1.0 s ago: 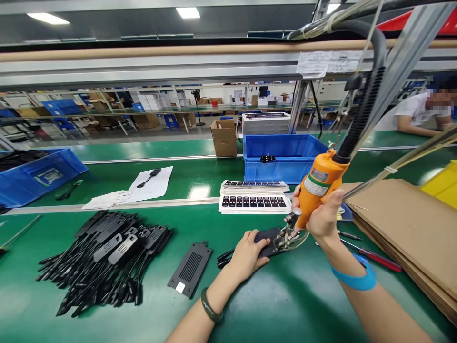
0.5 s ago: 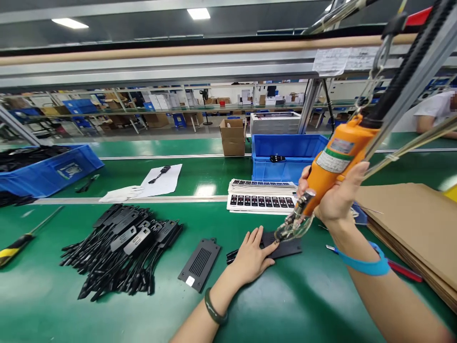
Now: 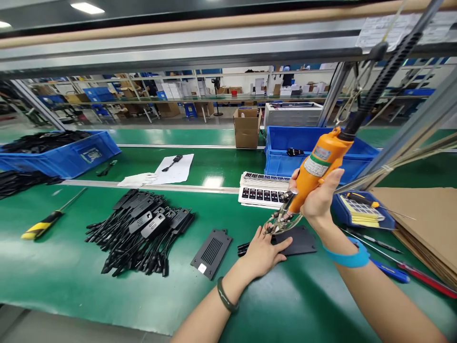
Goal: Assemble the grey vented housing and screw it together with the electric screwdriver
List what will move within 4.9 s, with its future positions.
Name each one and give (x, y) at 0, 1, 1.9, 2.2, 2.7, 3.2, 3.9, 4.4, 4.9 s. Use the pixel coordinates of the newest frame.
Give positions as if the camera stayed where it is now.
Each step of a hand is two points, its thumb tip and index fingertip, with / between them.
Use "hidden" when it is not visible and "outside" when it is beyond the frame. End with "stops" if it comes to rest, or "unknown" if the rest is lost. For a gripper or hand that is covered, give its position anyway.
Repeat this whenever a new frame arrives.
orange electric screwdriver: (318, 167) (337, 176) (383, 129) (379, 89) (333, 127) stops
dark grey housing with circuit board and cables: (293, 243) (292, 244) (293, 243) (293, 242) (291, 240) (290, 240) (286, 242) (281, 241) (282, 241)
plain grey vented cover: (293, 241) (293, 242) (294, 241) (294, 240) (292, 239) (291, 239) (287, 241) (282, 240) (282, 240)
left hand: (287, 259)/(293, 239) (287, 260)/(283, 243) (286, 262)/(288, 238) (277, 235)/(280, 228) (274, 228)/(274, 230) (280, 241)/(280, 244) (273, 249)/(275, 252) (265, 245)/(272, 246) (268, 247)/(271, 248)
right hand: (345, 166)/(301, 171) (384, 176)/(309, 183) (443, 124)/(332, 155) (415, 70)/(366, 85) (318, 172)/(320, 182) (296, 225)/(297, 230) (293, 220)/(297, 225) (300, 228)/(306, 239) (299, 245)/(297, 252)

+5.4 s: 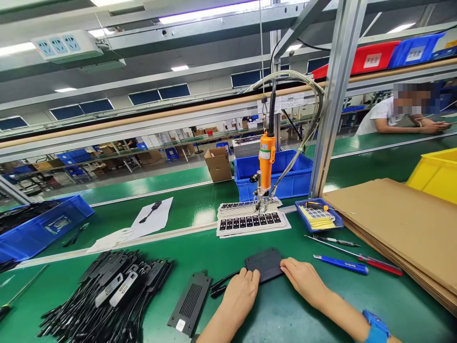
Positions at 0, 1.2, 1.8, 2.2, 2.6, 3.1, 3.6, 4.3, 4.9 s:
dark grey housing with circuit board and cables: (265, 267) (270, 265) (271, 264) (270, 265) (266, 260) (270, 269) (275, 265) (259, 287) (274, 294)
plain grey vented cover: (265, 265) (269, 263) (271, 263) (270, 264) (265, 257) (263, 264) (240, 265) (235, 265) (235, 265)
left hand: (248, 281)/(255, 283) (266, 265)/(268, 272) (273, 261)/(276, 268) (277, 281)/(272, 244) (269, 278)/(261, 245) (269, 271)/(261, 248) (242, 267)/(236, 251) (264, 281)/(253, 257) (275, 301)/(250, 261)
right hand: (282, 266)/(281, 271) (280, 262)/(282, 268) (285, 255)/(284, 266) unknown

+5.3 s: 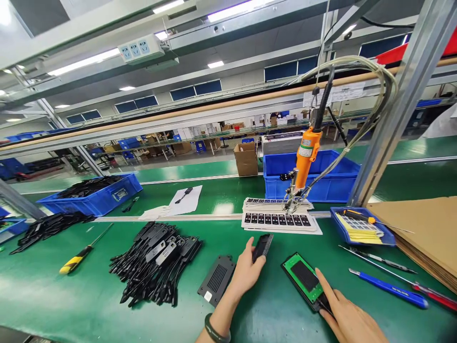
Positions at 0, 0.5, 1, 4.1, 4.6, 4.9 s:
dark grey housing with circuit board and cables: (304, 279) (317, 292) (317, 292) (286, 308) (293, 301) (298, 296)
plain grey vented cover: (262, 249) (297, 276) (266, 269) (231, 288) stops
grey vented cover with white label: (217, 278) (217, 278) (219, 273) hidden hidden (300, 292)
left hand: (265, 255)/(256, 240) (277, 258)/(299, 264) (220, 275)/(212, 253) (288, 325)/(276, 270) unknown
right hand: (326, 303)/(315, 271) (314, 259)/(308, 270) (280, 283)/(267, 278) unknown

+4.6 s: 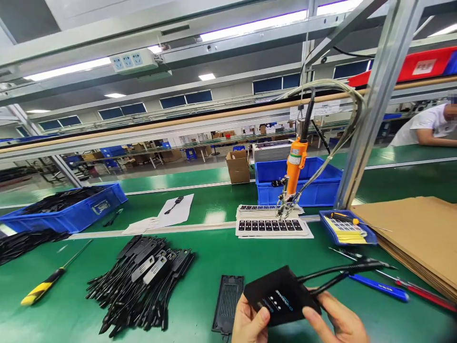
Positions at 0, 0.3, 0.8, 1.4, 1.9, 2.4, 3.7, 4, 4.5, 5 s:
orange electric screwdriver: (295, 166) (295, 166) (295, 166) (295, 164) (305, 177) (303, 187) (320, 194) (318, 197) (323, 161) (291, 186)
dark grey housing with circuit board and cables: (294, 307) (295, 303) (299, 257) (290, 258) (289, 258) (290, 259) (288, 258) (288, 257) (297, 258) (299, 259)
grey vented cover with white label: hidden (297, 298) (299, 254) (291, 257) (290, 257) (291, 258) (288, 256) (288, 255) (297, 256) (299, 257)

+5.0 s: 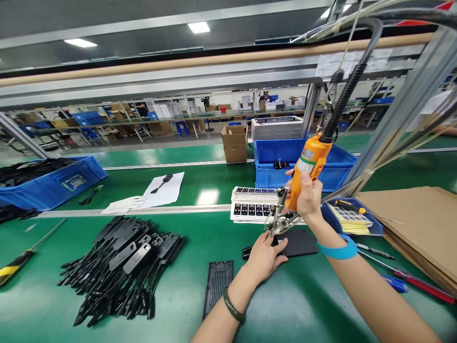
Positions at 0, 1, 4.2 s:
orange electric screwdriver: (307, 170) (301, 177) (285, 24)
dark grey housing with circuit board and cables: (295, 245) (291, 243) (207, 251)
grey vented cover with white label: (296, 243) (292, 241) (207, 248)
left hand: (289, 260)/(287, 239) (289, 261)/(287, 240) (202, 284)/(174, 262)
right hand: (303, 170)/(290, 174) (297, 182)/(286, 186) (271, 83)/(280, 90)

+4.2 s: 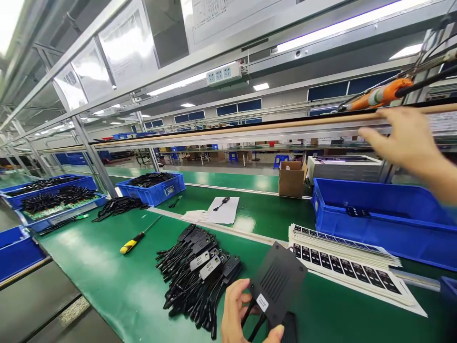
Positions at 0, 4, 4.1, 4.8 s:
dark grey housing with circuit board and cables: (278, 284) outside outside outside
grey vented cover with white label: (278, 281) outside outside outside
left hand: (276, 321)/(246, 283) (329, 318)/(354, 333) (348, 339)/(355, 335) outside
right hand: (357, 135)/(368, 141) outside outside outside

